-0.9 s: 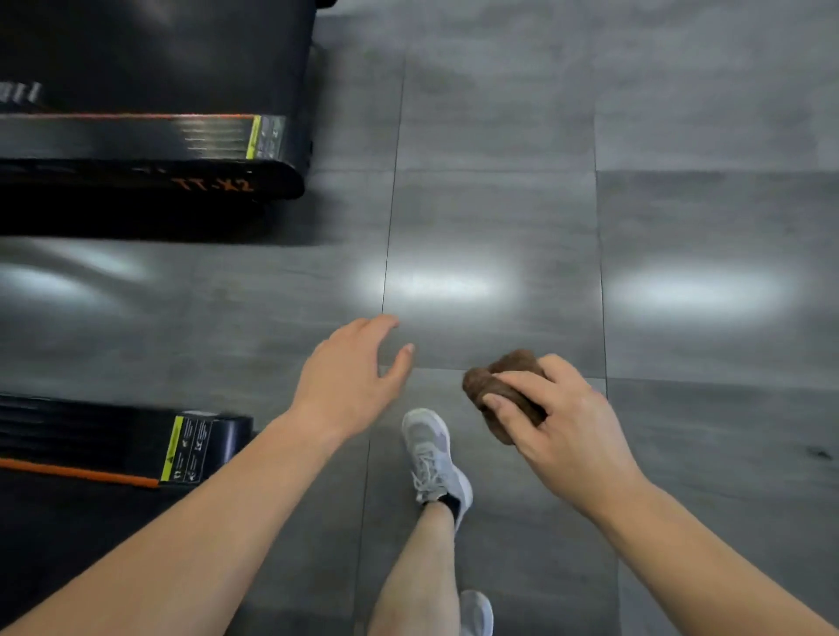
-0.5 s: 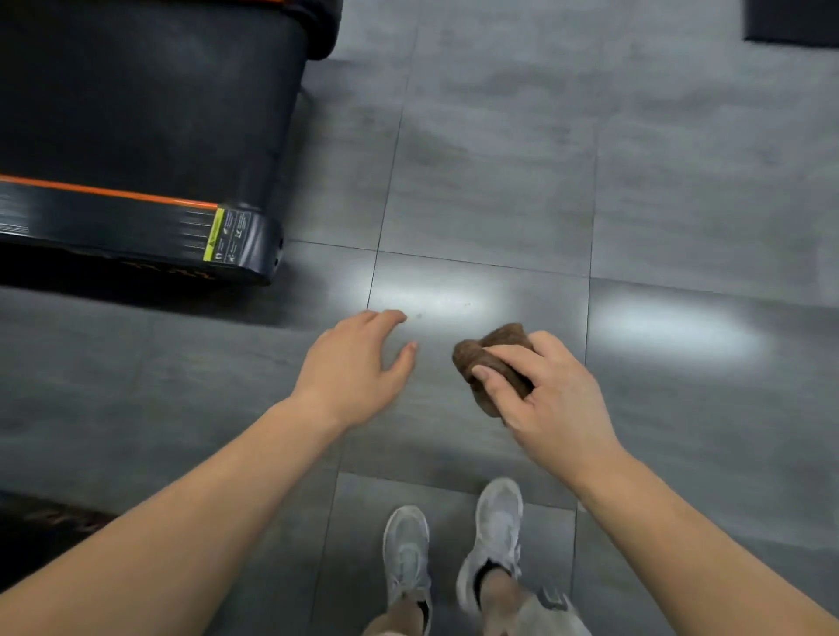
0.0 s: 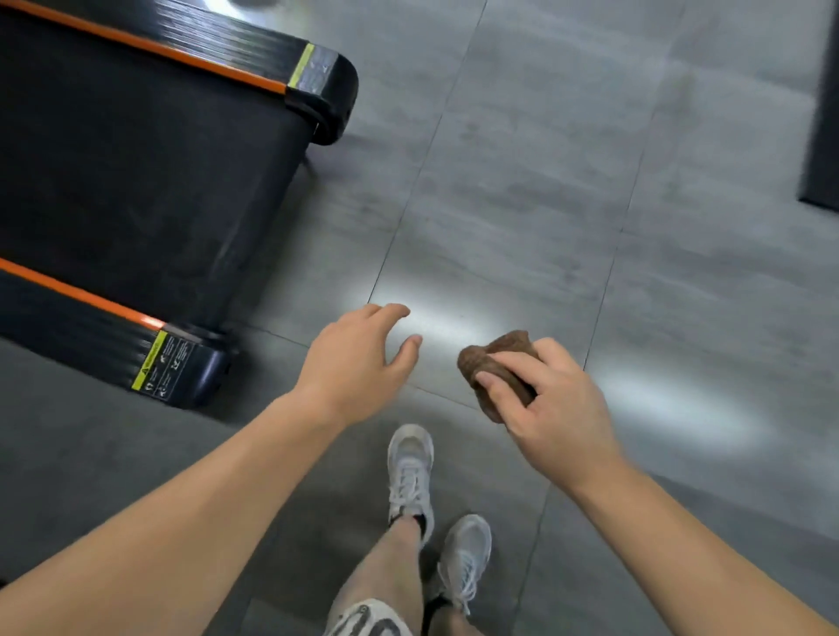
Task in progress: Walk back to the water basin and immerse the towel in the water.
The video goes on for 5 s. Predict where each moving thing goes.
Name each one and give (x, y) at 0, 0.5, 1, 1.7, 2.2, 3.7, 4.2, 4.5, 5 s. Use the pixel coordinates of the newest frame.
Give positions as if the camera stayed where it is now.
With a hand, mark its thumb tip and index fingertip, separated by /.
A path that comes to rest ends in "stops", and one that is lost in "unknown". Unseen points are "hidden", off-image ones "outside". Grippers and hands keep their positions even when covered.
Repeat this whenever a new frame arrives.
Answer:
brown towel: (497, 372) (522, 34) outside outside outside outside outside stops
left hand: (415, 334)/(405, 309) (436, 54)/(423, 54) outside outside outside outside outside outside outside
right hand: (486, 375)/(485, 365) (515, 25)/(512, 43) outside outside outside outside outside outside outside

